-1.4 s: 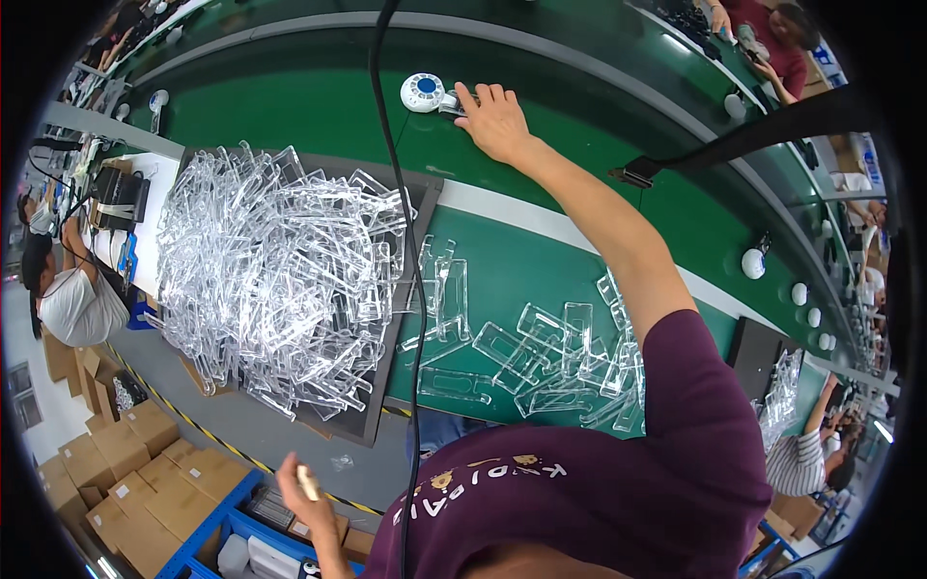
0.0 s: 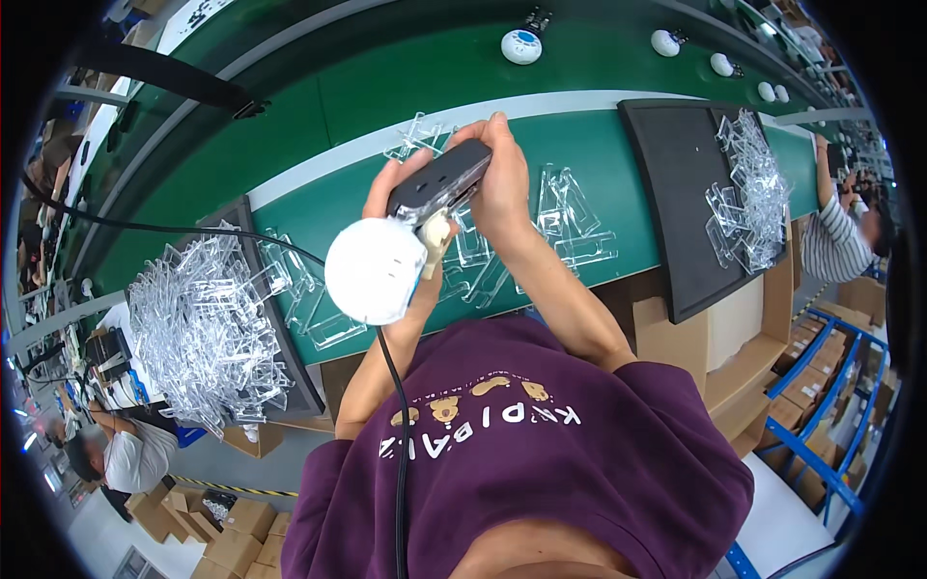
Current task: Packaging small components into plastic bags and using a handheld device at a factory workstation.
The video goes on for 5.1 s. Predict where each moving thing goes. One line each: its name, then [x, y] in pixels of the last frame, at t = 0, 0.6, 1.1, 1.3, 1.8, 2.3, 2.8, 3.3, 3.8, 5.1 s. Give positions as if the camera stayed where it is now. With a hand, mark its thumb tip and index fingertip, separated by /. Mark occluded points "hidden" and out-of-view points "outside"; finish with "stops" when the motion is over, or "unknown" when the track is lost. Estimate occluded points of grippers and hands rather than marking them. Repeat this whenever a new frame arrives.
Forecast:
white and blue handheld fan: [401, 234] [283, 149] [123, 233] stops
white and blue handheld fan: [526, 41] [526, 41] [526, 41] [445, 33] [360, 47] [286, 151] [258, 186] [314, 179] [281, 109] [192, 156]
white and blue handheld fan: [669, 42] [669, 42] [669, 42] [669, 42] [669, 42] [669, 42] [669, 42] [669, 42] [669, 42] [424, 13]
clear plastic cover: [449, 191] [315, 153] [172, 206] stops
clear plastic cover: hidden [407, 145] [417, 147] [455, 133] [491, 83] [355, 152] [342, 176] [385, 168] [314, 133] [197, 173]
clear plastic cover: hidden hidden hidden hidden hidden hidden hidden hidden [396, 143] [541, 90]
left hand: [448, 214]/[387, 159] [290, 129]/[293, 127] [377, 91]/[328, 78] [466, 61]/[412, 39] [362, 47]/[341, 43] [290, 104]/[319, 83] [288, 117]/[321, 79] [384, 163]/[372, 132] [306, 110]/[294, 116] [424, 21]/[380, 12]
right hand: [502, 114]/[458, 138] [418, 136]/[431, 147] [434, 171]/[434, 156] [464, 155]/[461, 140] [514, 117]/[506, 99] [399, 162]/[408, 115] [395, 187]/[404, 128] [453, 118]/[424, 133] [407, 134]/[429, 147] [537, 125]/[539, 104]

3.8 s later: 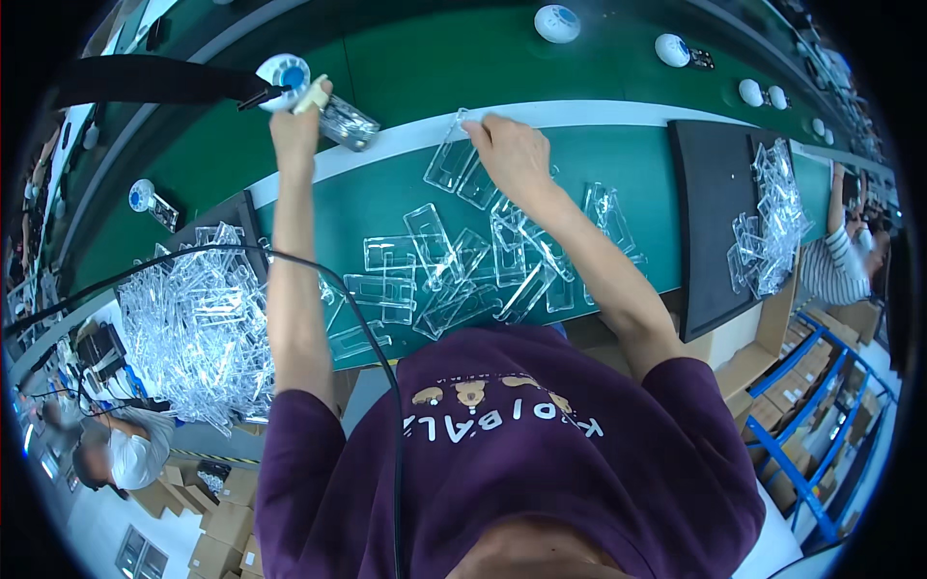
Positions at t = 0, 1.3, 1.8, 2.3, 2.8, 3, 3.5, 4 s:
white and blue handheld fan: [311, 98] [108, 244] stops
white and blue handheld fan: [559, 23] [508, 0] [486, 134] [480, 156] [515, 234] [429, 78] [205, 142] [205, 142]
white and blue handheld fan: [681, 52] [681, 52] [681, 52] [681, 52] [681, 52] [681, 52] [507, 28] [490, 29]
clear plastic cover: [348, 124] [199, 182] stops
clear plastic cover: [452, 151] [679, 157] [515, 155] [532, 172] [554, 195] [481, 102] [223, 154] [223, 154]
clear plastic cover: hidden hidden hidden hidden hidden [508, 169] [498, 148] [500, 164]
left hand: [332, 87]/[313, 90] [497, 1]/outside [400, 90]/[413, 57] [463, 117]/[465, 83] [531, 175]/[509, 145] [425, 61]/[403, 67] [501, 37]/[448, 30] [491, 13]/outside
right hand: [456, 131]/[477, 146] [612, 156]/[613, 127] [489, 163]/[507, 106] [511, 163]/[530, 103] [562, 113]/[521, 134] [525, 98]/[513, 113] [466, 176]/[480, 159] [513, 167]/[510, 144]

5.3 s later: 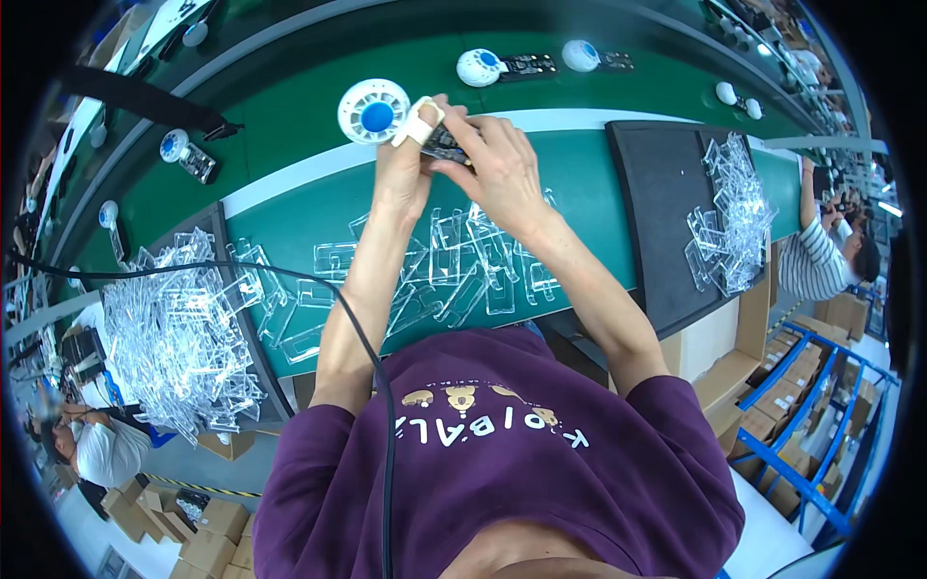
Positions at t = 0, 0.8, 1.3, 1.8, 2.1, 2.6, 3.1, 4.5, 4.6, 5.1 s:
white and blue handheld fan: [408, 124] [326, 60] [183, 139] stops
white and blue handheld fan: [500, 67] [500, 67] [435, 55] [419, 98] [422, 114] [451, 107] [371, 71] [263, 97] stops
white and blue handheld fan: [594, 56] [594, 56] [594, 56] [594, 56] [594, 56] [594, 56] [594, 56] [478, 89] [477, 92] [497, 82]
clear plastic cover: [449, 142] [339, 95] [238, 126] stops
clear plastic cover: hidden [483, 185] [484, 167] [444, 116] [444, 130] [480, 136] [395, 97] [247, 121] [247, 121] hidden
clear plastic cover: hidden hidden hidden hidden hidden hidden hidden [483, 110] [481, 114] [505, 110]
left hand: [428, 108]/[439, 98] [329, 74]/[295, 83] [430, 59]/[382, 61] [404, 54]/[390, 60] [402, 61]/[374, 68] [449, 96]/[454, 88] [354, 66]/[348, 69] [467, 51]/[440, 59] [473, 53]/[444, 61] [515, 77]/[481, 61]
right hand: [449, 147]/[459, 99] [491, 154]/[514, 173] [481, 160]/[484, 153] [447, 131]/[468, 84] [442, 152]/[463, 102] [493, 126]/[490, 107] [503, 140]/[498, 163] [503, 127]/[511, 82] [506, 131]/[512, 87] [531, 138]/[545, 89]

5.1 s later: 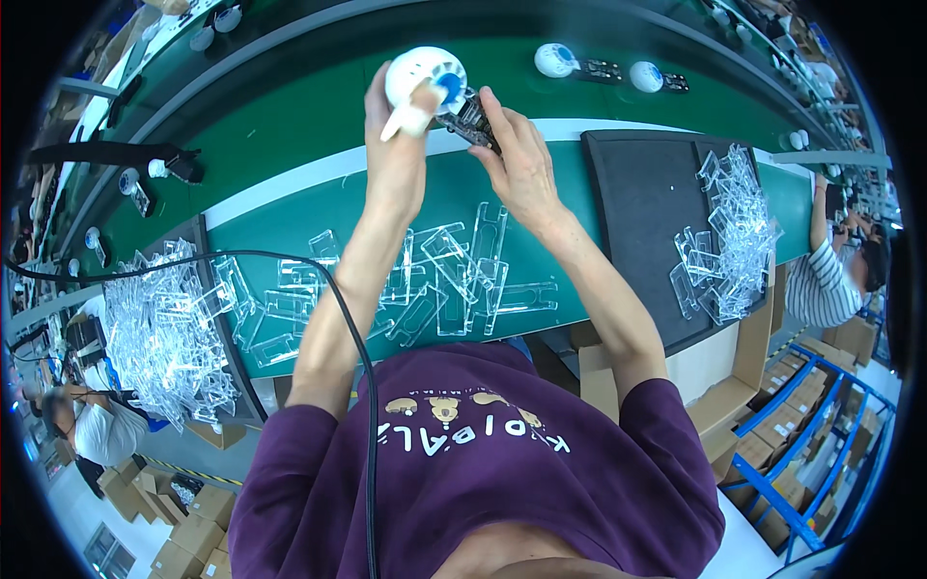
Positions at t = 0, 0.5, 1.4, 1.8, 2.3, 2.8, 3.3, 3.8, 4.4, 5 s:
white and blue handheld fan: [442, 96] [420, 143] [311, 57] stops
white and blue handheld fan: [572, 64] [572, 64] [496, 60] [479, 61] [504, 98] [517, 115] [488, 127] [489, 135] [306, 84] [306, 84]
white and blue handheld fan: [655, 78] [655, 78] [655, 78] [655, 78] [655, 78] [655, 78] [655, 78] [655, 78] [655, 78] [456, 58]
clear plastic cover: [472, 122] [474, 161] [321, 79] [321, 79] hidden hidden hidden hidden hidden hidden
clear plastic cover: [524, 297] [527, 291] [531, 281] [574, 216] [595, 213] [542, 138] [523, 147] [524, 130] [329, 92] [329, 92]
clear plastic cover: [488, 239] [488, 239] [488, 239] [488, 239] [488, 239] [488, 239] [488, 239] [488, 239] [482, 225] [574, 126]
left hand: [430, 94]/[410, 78] [462, 130]/[445, 110] [418, 67]/[380, 59] [472, 51]/[428, 49] [463, 50]/[456, 52] [483, 77]/[451, 80] [467, 111]/[471, 104] [506, 144]/[482, 124] [413, 84]/[361, 92] [436, 47]/[388, 46]
right hand: [476, 154]/[485, 100] [534, 131]/[508, 130] [534, 298]/[538, 281] [564, 230]/[557, 215] [577, 220]/[552, 202] [516, 167]/[536, 123] [507, 171]/[520, 121] [538, 127]/[510, 137] [482, 227]/[503, 219] [579, 142]/[567, 128]

